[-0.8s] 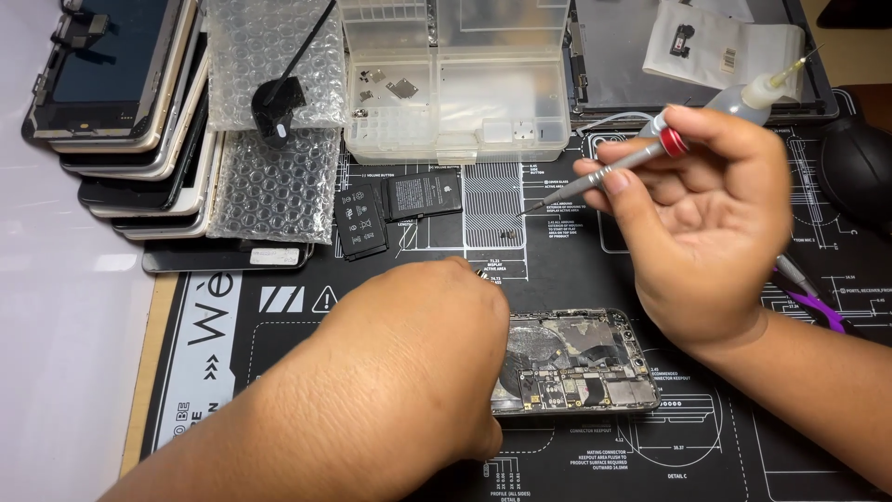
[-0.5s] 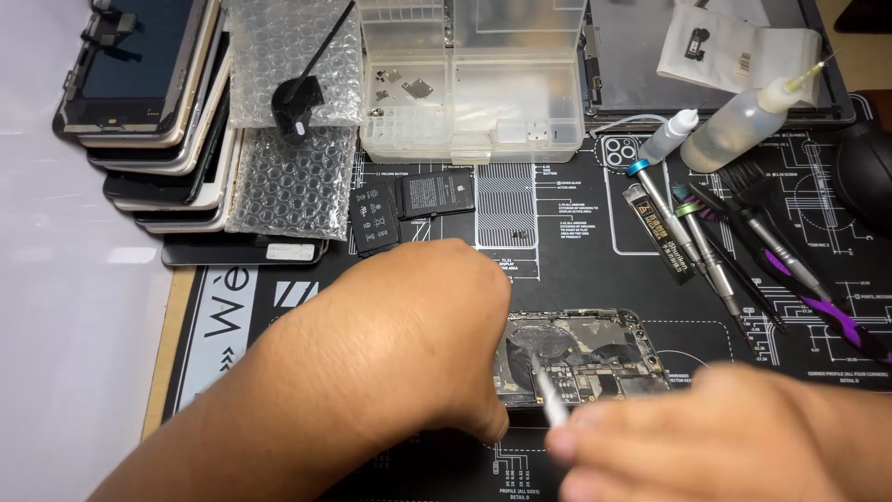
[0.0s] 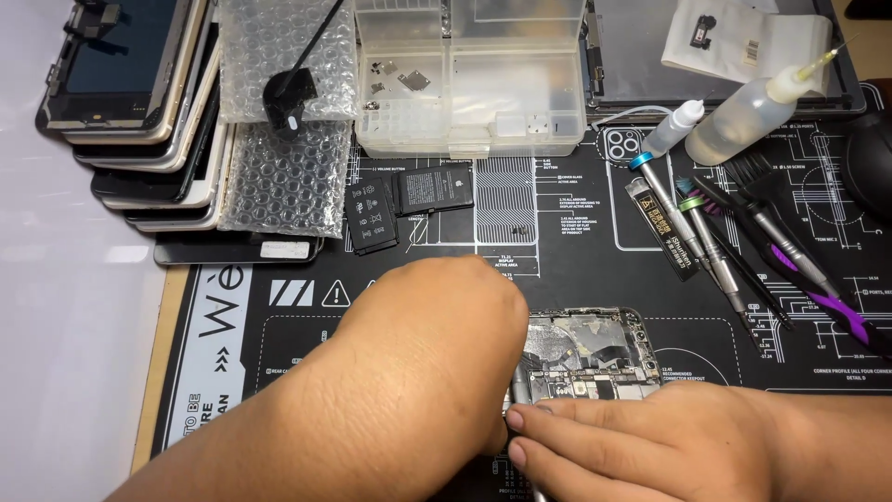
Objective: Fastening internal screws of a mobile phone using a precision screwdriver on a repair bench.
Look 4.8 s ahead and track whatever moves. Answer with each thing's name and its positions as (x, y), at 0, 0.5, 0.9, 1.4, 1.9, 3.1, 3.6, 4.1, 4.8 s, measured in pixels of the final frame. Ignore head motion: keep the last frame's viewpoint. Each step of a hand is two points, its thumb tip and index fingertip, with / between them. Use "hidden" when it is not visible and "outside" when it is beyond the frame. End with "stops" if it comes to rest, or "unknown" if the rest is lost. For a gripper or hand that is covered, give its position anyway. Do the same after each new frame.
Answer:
silver precision screwdriver with red cap: (523, 416) (521, 451) (521, 452) (520, 449) (519, 447) (518, 430) stops
left hand: (486, 419)/(466, 395) (468, 424)/(464, 404) (472, 425)/(465, 406) (471, 422)/(467, 402) (473, 438)/(465, 407) (494, 441)/(462, 409) (486, 428)/(470, 397) (499, 444)/(469, 393) (502, 460)/(462, 403)
right hand: (563, 474)/(528, 454) (559, 481)/(519, 449) (563, 478)/(520, 445) (567, 479)/(520, 443) (568, 480)/(521, 443) (547, 456)/(529, 449) (540, 464)/(522, 453) (549, 421)/(525, 446) (542, 436)/(521, 455)

